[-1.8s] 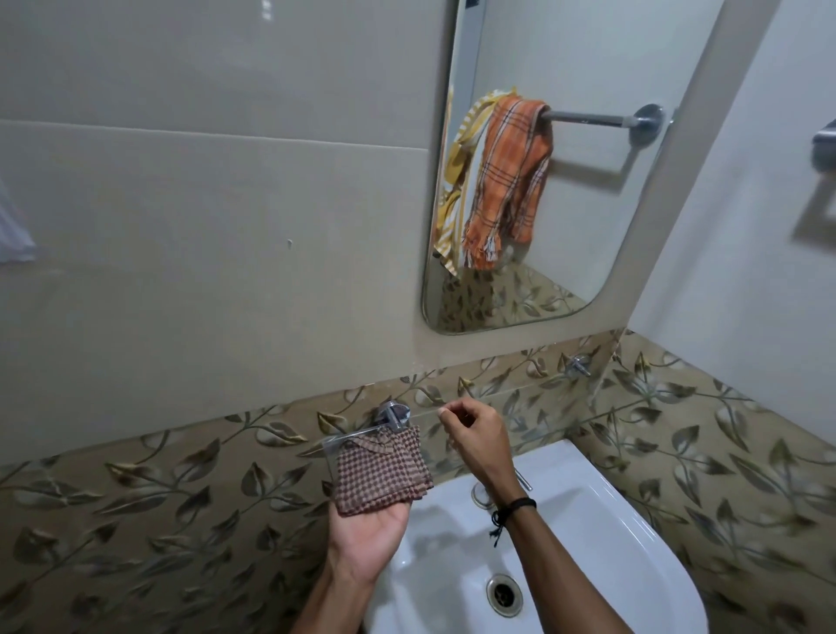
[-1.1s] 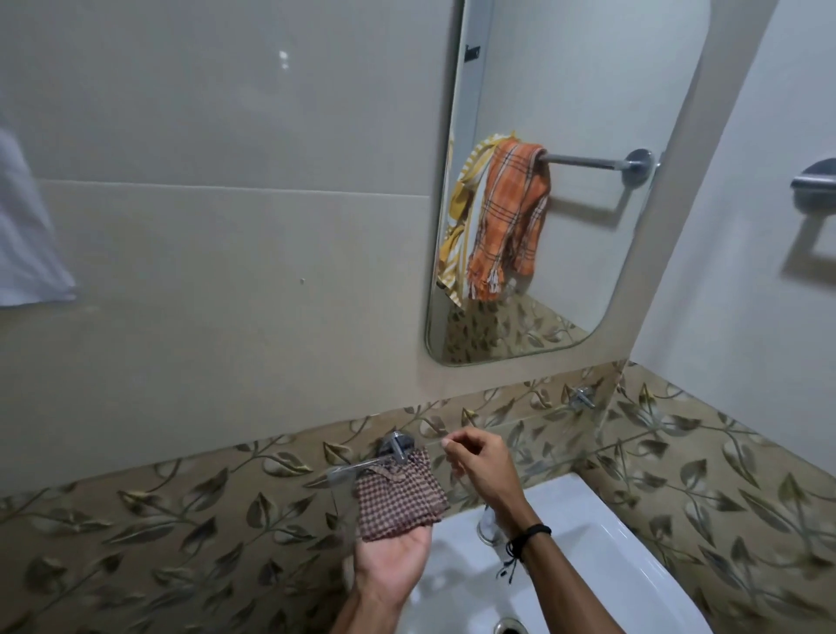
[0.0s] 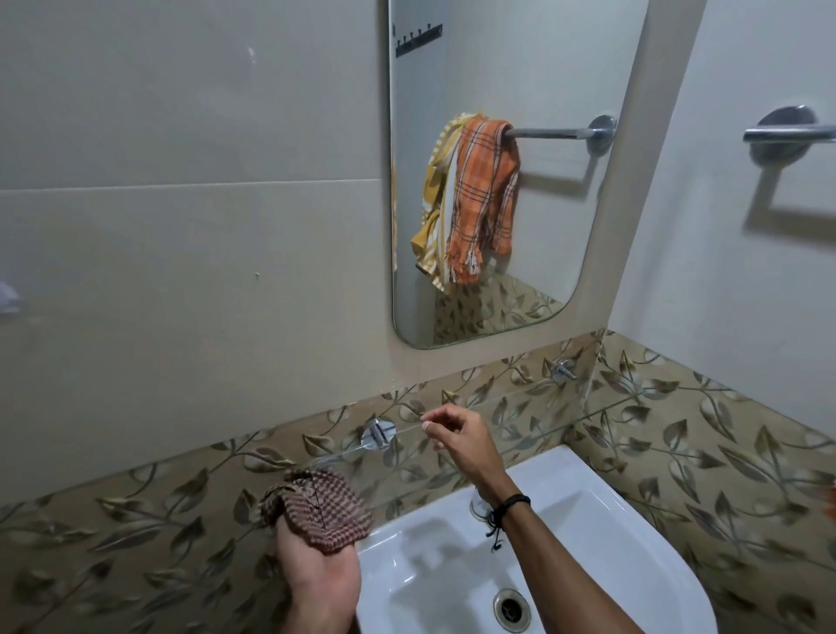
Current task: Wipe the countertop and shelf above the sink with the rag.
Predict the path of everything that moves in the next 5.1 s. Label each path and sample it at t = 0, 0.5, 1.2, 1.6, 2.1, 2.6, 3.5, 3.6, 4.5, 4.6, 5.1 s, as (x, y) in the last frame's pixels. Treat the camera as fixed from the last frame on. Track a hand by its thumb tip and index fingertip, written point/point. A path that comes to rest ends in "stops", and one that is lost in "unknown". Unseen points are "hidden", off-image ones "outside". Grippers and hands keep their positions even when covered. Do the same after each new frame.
maroon checkered rag: (321, 509) (358, 471) (370, 467) (377, 477) (371, 489) (433, 450) (473, 431) (486, 422) (521, 390) (496, 408) (472, 421)
left hand: (304, 481)/(318, 468) (350, 483)/(326, 453) (389, 464)/(369, 426) (424, 506)/(376, 448) (379, 497)/(363, 457) (397, 459)/(399, 428) (398, 457)/(395, 429) (398, 456)/(395, 429) (400, 455)/(403, 429) stops
right hand: (427, 424)/(423, 424) (413, 438)/(410, 431) (423, 435)/(416, 433) (405, 477)/(397, 453) (385, 468)/(368, 460) (445, 435)/(435, 419) (435, 447)/(425, 423) (449, 432)/(439, 412) (543, 369)/(555, 367) (509, 377)/(517, 373) (462, 444)/(454, 417)

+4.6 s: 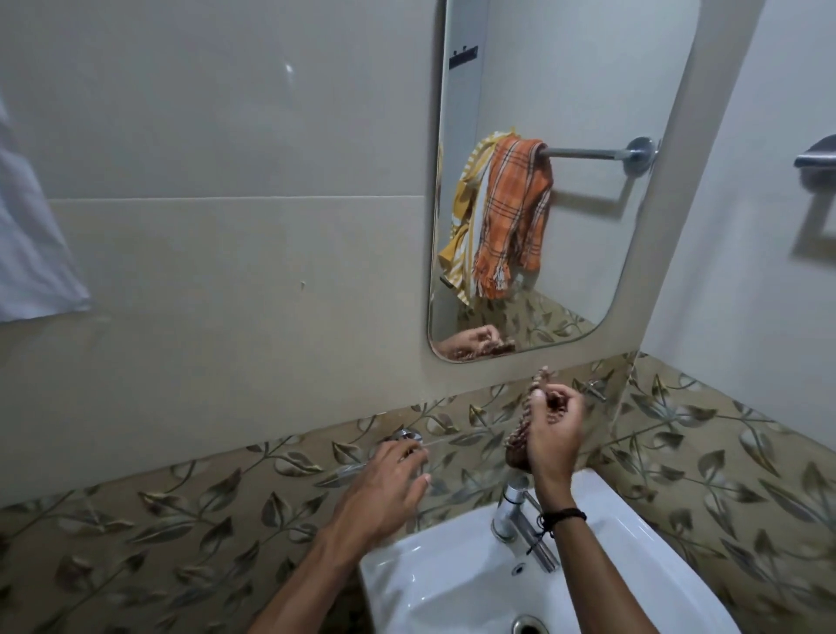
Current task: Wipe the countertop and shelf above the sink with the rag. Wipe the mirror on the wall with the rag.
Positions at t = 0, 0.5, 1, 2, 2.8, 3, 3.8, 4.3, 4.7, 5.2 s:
maroon checkered rag: (526, 425) (500, 436) (574, 361) (488, 208) (500, 176) (493, 112) outside outside outside (552, 29)
left hand: (429, 466)/(431, 442) (430, 465)/(429, 443) (421, 311)/(429, 272) (430, 169)/(439, 120) (431, 171)/(437, 115) (428, 180)/(433, 117) (434, 183)/(434, 111) (434, 188)/(433, 114) (432, 178)/(436, 105) (431, 10)/outside
right hand: (541, 394)/(549, 391) (490, 459)/(482, 432) (604, 349)/(584, 336) (455, 238)/(460, 192) (469, 196)/(502, 142) (464, 163)/(458, 97) (515, 21)/outside outside (546, 2)/outside (522, 41)/outside

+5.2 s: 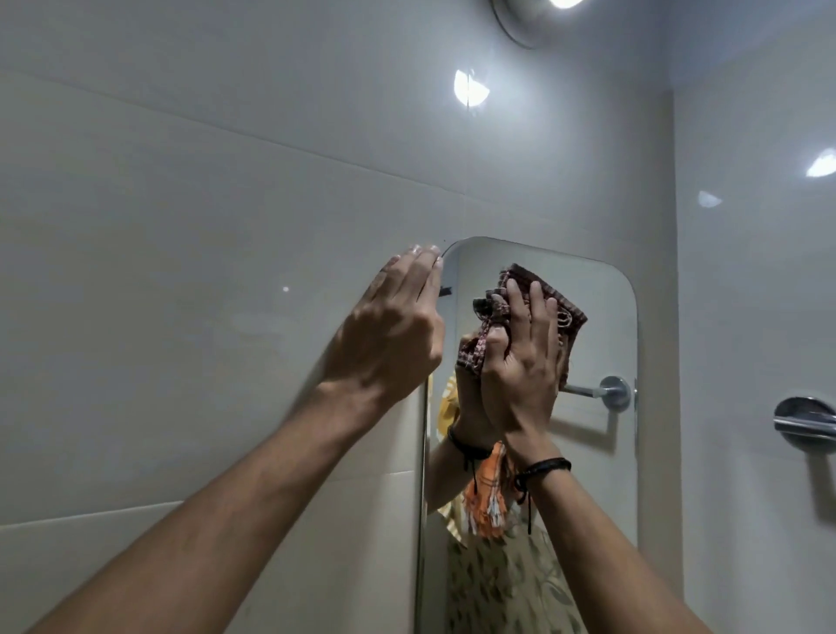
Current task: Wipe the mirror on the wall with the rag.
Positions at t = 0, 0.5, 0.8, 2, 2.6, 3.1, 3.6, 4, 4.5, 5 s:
maroon checkered rag: (525, 320) (565, 326) (521, 298) (525, 308) (613, 327) (501, 267) (520, 268) (491, 303) (486, 323) (523, 289)
left hand: (419, 311)/(425, 257) (425, 306)/(430, 246) (430, 308)/(432, 246) (432, 308)/(433, 245) (428, 304)/(427, 247) (428, 309)/(427, 254) (417, 303)/(429, 245) (410, 298)/(429, 253) (399, 296)/(425, 255) (409, 302)/(430, 258)
right hand: (500, 328)/(517, 281) (548, 309)/(575, 282) (491, 310)/(507, 261) (498, 325)/(512, 276) (604, 315)/(625, 292) (473, 285)/(476, 234) (498, 277)/(507, 229) (472, 322)/(471, 270) (457, 345)/(463, 291) (499, 305)/(509, 257)

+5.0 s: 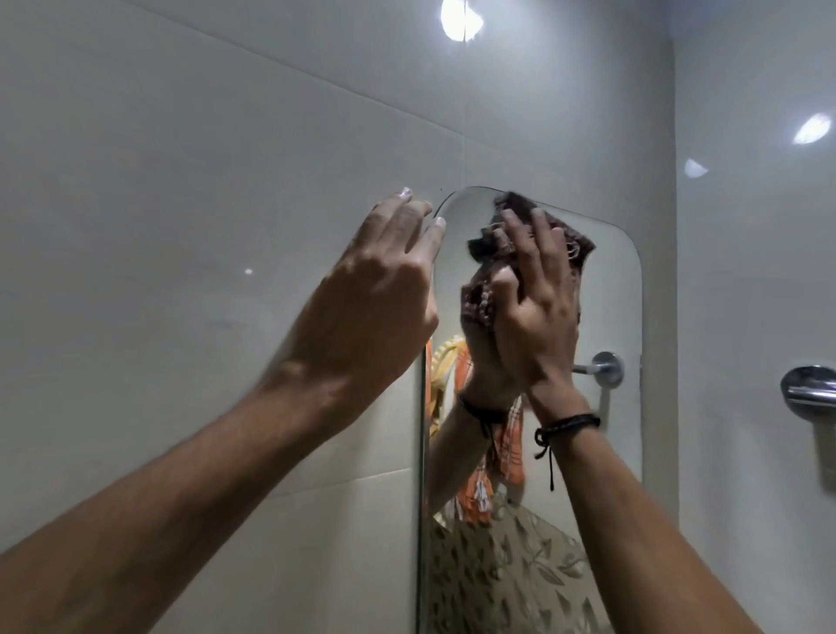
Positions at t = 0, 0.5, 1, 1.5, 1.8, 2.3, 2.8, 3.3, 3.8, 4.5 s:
maroon checkered rag: (533, 251) (521, 228) (566, 234) (631, 304) (563, 290) (473, 348) (619, 325) (592, 363) (469, 402) (619, 415)
left hand: (402, 266)/(426, 211) (413, 263)/(424, 213) (436, 267)/(428, 216) (434, 263)/(432, 225) (410, 257)/(441, 220) (396, 258)/(436, 220) (435, 252)/(440, 222) (435, 257)/(435, 229) (434, 255)/(440, 225) (436, 253)/(434, 222)
right hand: (506, 271)/(515, 214) (494, 249)/(501, 191) (545, 249)/(551, 200) (625, 299)/(641, 272) (544, 289)/(566, 244) (436, 379)/(442, 315) (609, 325)/(623, 290) (587, 347)/(610, 318) (437, 440)/(428, 380) (620, 399)/(636, 376)

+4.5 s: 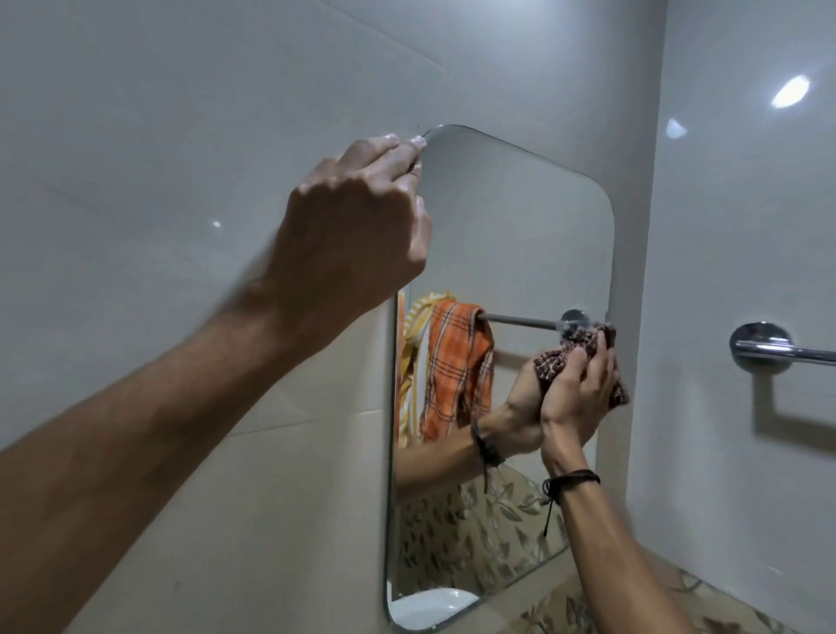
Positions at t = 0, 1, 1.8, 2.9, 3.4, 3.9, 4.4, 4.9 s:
maroon checkered rag: (583, 366) (519, 345) (461, 391) (549, 456) (418, 476) (577, 431) (511, 467) (445, 494)
right hand: (585, 350)/(601, 330) (504, 362)/(505, 316) (424, 403)/(446, 344) (555, 443)/(577, 423) (371, 512)/(372, 459) (577, 431)/(590, 401) (485, 471)/(513, 425) (418, 549)/(404, 498)

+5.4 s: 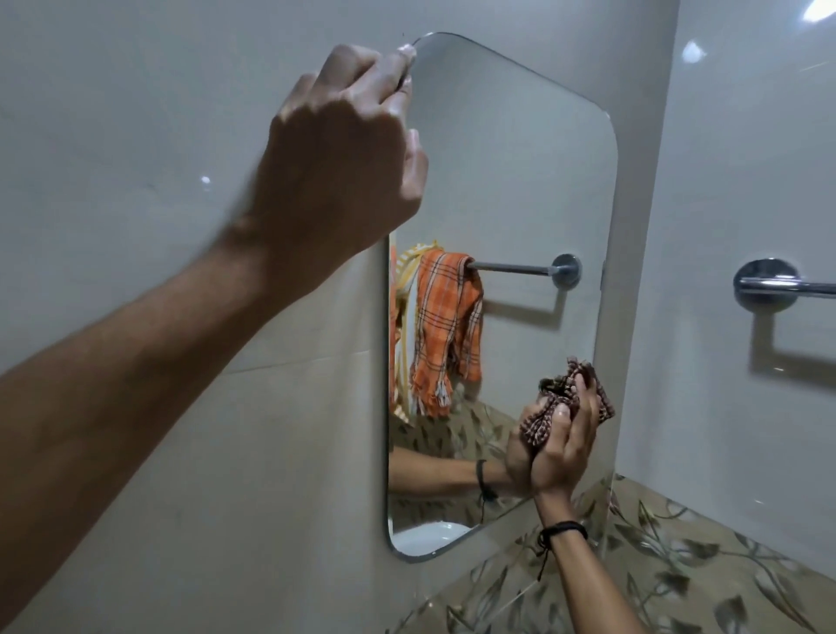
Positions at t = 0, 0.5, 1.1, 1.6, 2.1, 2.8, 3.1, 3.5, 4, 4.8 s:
maroon checkered rag: (570, 404) (567, 406) (492, 454) (521, 451) (551, 457) (445, 497) (565, 432) (558, 457) (460, 406) (453, 317)
left hand: (404, 124)/(392, 67) (403, 244)/(382, 153) (386, 272)/(382, 193) (385, 269)/(381, 190) (386, 270)/(380, 192) (386, 270)/(379, 192) (386, 269)/(382, 193) (385, 269)/(378, 190) (386, 267)/(379, 193) (380, 257)/(383, 191)
right hand: (567, 406)/(578, 379) (566, 407)/(577, 380) (464, 468)/(482, 422) (497, 480)/(499, 439) (557, 454)/(571, 437) (420, 552)/(403, 516) (551, 440)/(563, 402) (562, 455)/(574, 432) (422, 433)/(432, 380) (414, 344)/(411, 288)

